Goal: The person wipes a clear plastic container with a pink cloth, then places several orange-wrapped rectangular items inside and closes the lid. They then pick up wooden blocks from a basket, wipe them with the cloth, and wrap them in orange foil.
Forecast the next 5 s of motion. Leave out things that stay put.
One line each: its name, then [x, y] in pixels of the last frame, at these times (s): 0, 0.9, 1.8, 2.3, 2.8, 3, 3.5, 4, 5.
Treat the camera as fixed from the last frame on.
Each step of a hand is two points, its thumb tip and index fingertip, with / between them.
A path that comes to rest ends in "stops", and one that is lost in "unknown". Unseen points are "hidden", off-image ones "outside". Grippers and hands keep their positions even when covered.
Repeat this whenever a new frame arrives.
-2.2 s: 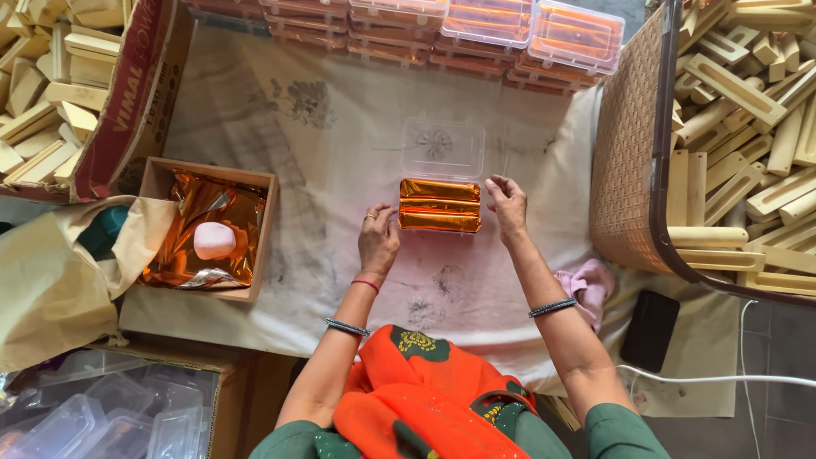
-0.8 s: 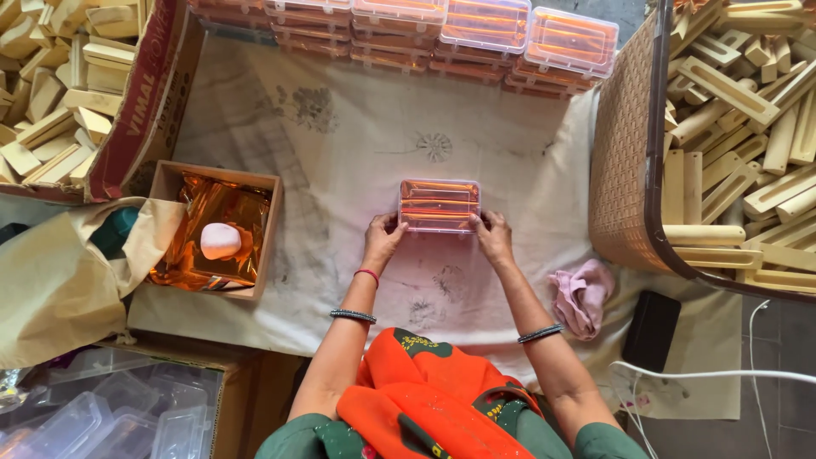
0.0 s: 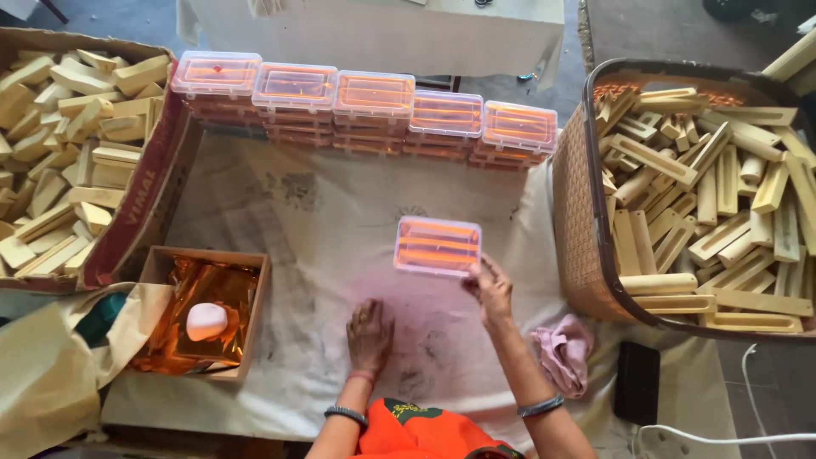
clear plastic container with orange-wrapped items: [437, 246] [457, 99] [439, 102] stops
pink cloth: [564, 353] [564, 353] [564, 353] [543, 334] [503, 318] [509, 323] [493, 335] stops
left hand: [390, 317]/[376, 300] [395, 325]/[383, 299] [393, 326]/[382, 300] [389, 332]/[381, 304] [407, 325]/[410, 334] [406, 324]/[414, 340] [411, 324]/[414, 338] [441, 170]/[438, 165] [450, 154]/[447, 152]
right hand: [474, 268]/[477, 253] [492, 112]/[497, 106] [517, 304]/[531, 285] [544, 355]/[556, 344] [509, 348]/[517, 322] [511, 303]/[516, 285] [456, 211]/[458, 201] [514, 175]/[509, 177] [515, 142]/[509, 148]

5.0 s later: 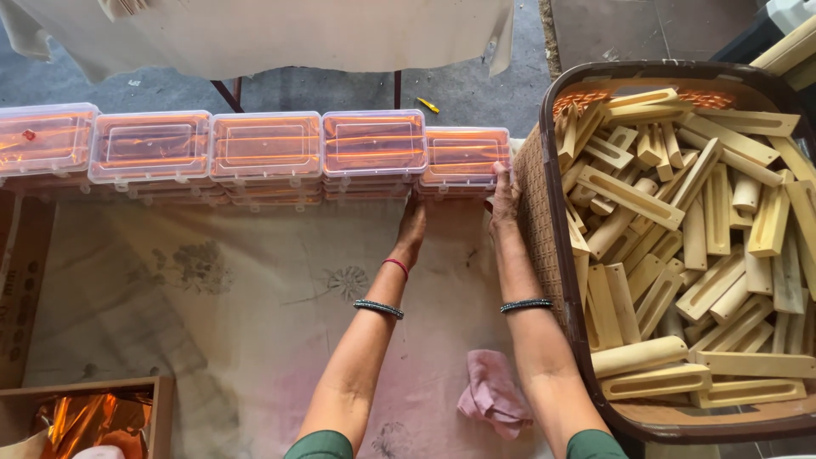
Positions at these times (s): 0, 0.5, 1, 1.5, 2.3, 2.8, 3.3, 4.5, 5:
pink cloth: [492, 393] [493, 365] [502, 419] [531, 430] [531, 430] [531, 430] [531, 430] [531, 430] [527, 458]
slotted wooden block: [630, 198] [630, 198] [630, 198] [630, 198] [630, 198] [630, 198] [630, 235] [399, 443] [395, 439]
left hand: [419, 193]/[415, 182] [384, 353]/[391, 348] [365, 403]/[378, 404] [360, 404]/[372, 403] [358, 406]/[368, 407] [359, 403]/[368, 413] [359, 402]/[368, 412] [375, 412]/[408, 403] [381, 410]/[409, 409]
right hand: [500, 166]/[493, 169] [494, 368]/[499, 337] [510, 446]/[507, 406] [687, 357]/[697, 337] [578, 310]/[621, 247] [659, 222]/[693, 187] [638, 242]/[633, 225] [413, 386]/[416, 379] [511, 425]/[520, 396]

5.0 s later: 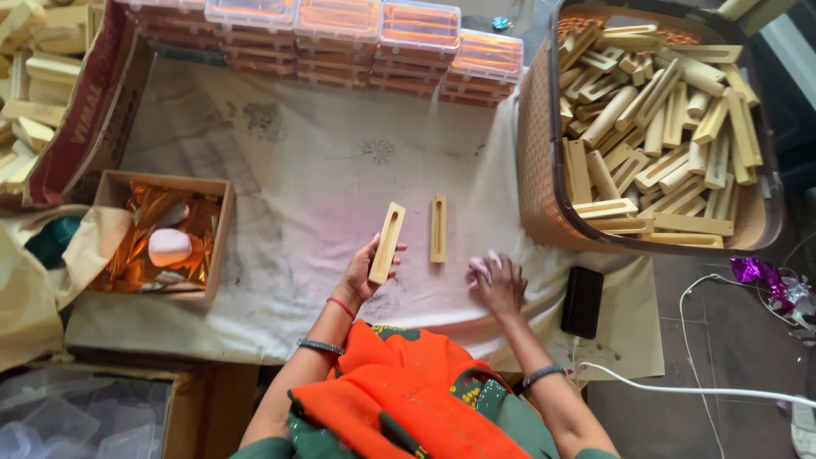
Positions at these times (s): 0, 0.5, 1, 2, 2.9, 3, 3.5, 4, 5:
pink cloth: [483, 273] [422, 218] [414, 230] [386, 265] [410, 222] [408, 217] [390, 261] [413, 197] [386, 204]
slotted wooden block: [386, 244] [404, 254] [397, 255] [394, 235] [402, 257] [400, 255] [370, 230] [397, 247] [392, 255]
left hand: [376, 232]/[397, 236] [396, 227]/[414, 244] [373, 230]/[406, 247] [362, 229]/[400, 239] [383, 235]/[409, 253] [387, 235]/[408, 258] [358, 218]/[381, 223] [392, 232]/[403, 255] [381, 230]/[402, 234]
right hand: [473, 276]/[484, 257] [420, 219]/[430, 200] [415, 240]/[412, 224] [393, 272]/[387, 249] [410, 237]/[415, 221] [409, 227]/[416, 213] [393, 256]/[397, 243] [412, 196]/[409, 194] [397, 208]/[398, 181]

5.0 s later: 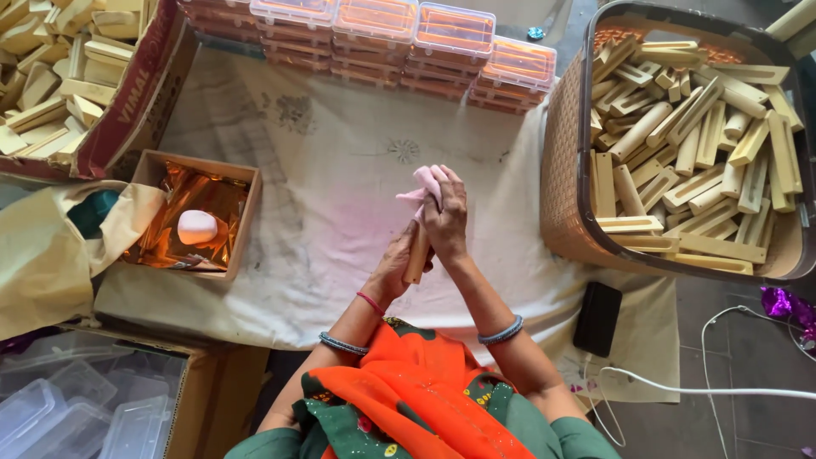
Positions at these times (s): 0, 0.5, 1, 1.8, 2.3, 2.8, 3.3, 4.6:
pink cloth: [423, 187] [430, 259] [442, 208] [401, 258] [454, 245] [450, 254] [426, 254] [422, 228]
slotted wooden block: [418, 245] [406, 220] [420, 242] [396, 222] [387, 209] [391, 203] stops
slotted wooden block: [459, 226] [459, 226] [459, 226] [459, 226] [459, 229] [427, 235] [427, 251] [423, 238]
left hand: [410, 220]/[430, 227] [392, 209]/[407, 212] [421, 221]/[433, 240] [395, 217]/[404, 227] [387, 221]/[381, 208] [417, 217]/[436, 221] [424, 227]/[435, 234] [418, 219]/[429, 228]
right hand: [429, 198]/[432, 172] [427, 270]/[431, 243] [443, 208]/[446, 192] [407, 265]/[409, 241] [451, 252]/[469, 231] [447, 239]/[453, 233] [430, 259]/[428, 240] [429, 235]/[434, 218]

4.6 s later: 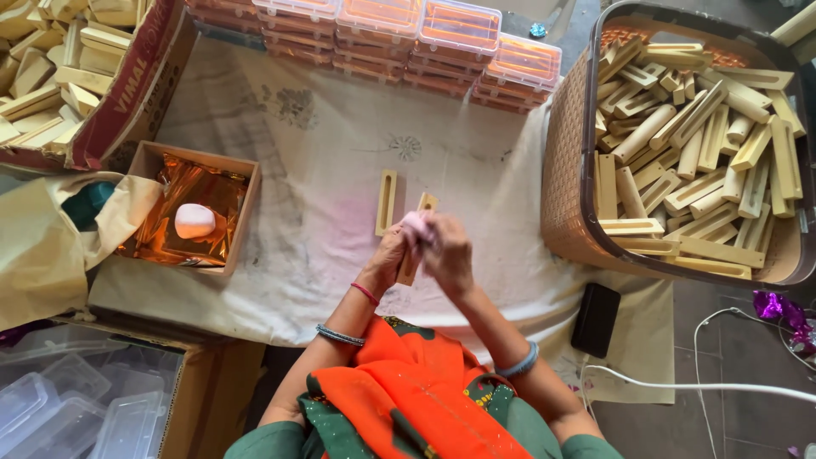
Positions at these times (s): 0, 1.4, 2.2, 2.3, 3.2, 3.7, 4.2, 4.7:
pink cloth: [416, 229] [403, 240] [406, 243] [419, 227] [411, 262] [431, 226] [434, 227] [418, 259]
slotted wooden block: [416, 240] [416, 229] [420, 223] [429, 223] [413, 225] [421, 249] [424, 245] [426, 237]
left hand: [412, 220]/[422, 229] [412, 216]/[419, 217] [413, 224]/[426, 228] [411, 231]/[420, 239] [403, 209]/[421, 224] [424, 228]/[435, 228] [425, 223]/[440, 224] [425, 220]/[439, 213]
right hand: [422, 237]/[428, 221] [409, 247]/[412, 222] [408, 258]/[407, 233] [423, 240]/[422, 220] [418, 276]/[414, 251] [448, 230]/[436, 218] [437, 236]/[432, 241] [422, 265]/[418, 260]

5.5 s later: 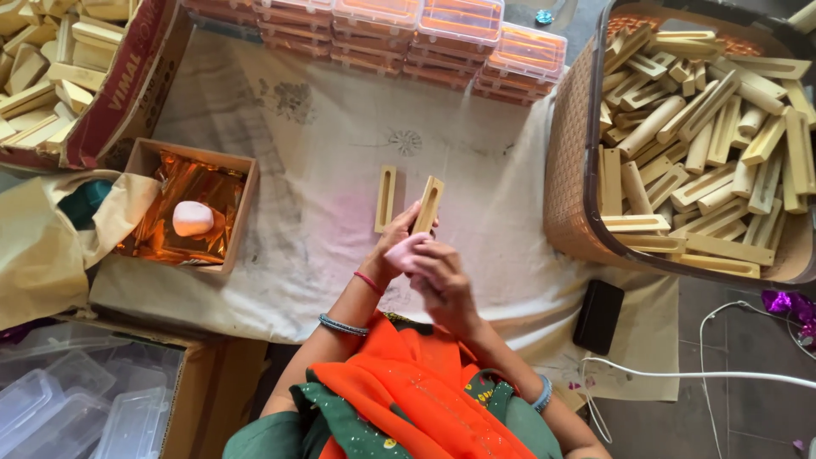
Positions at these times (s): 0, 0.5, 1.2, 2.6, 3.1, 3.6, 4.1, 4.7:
pink cloth: [408, 255] [407, 227] [433, 215] [527, 242] stops
slotted wooden block: [385, 199] [385, 199] [385, 199] [390, 210] [389, 206] [408, 227] [385, 219] [385, 213]
slotted wooden block: [426, 218] [414, 223] [428, 263] [451, 229] [450, 230] [436, 231] [443, 247] [378, 222]
left hand: [416, 202]/[432, 213] [393, 208]/[416, 222] [432, 242]/[443, 243] [398, 238]/[381, 212] [401, 244]/[388, 220] [404, 248]/[407, 237] [375, 236]/[367, 219] [348, 218]/[369, 217]
right hand: [414, 278]/[411, 265] [413, 246]/[416, 231] [447, 219]/[447, 202] [444, 246]/[461, 228] [504, 256]/[506, 248] [432, 257]/[456, 226] [451, 274]/[467, 255] [405, 231]/[401, 209]

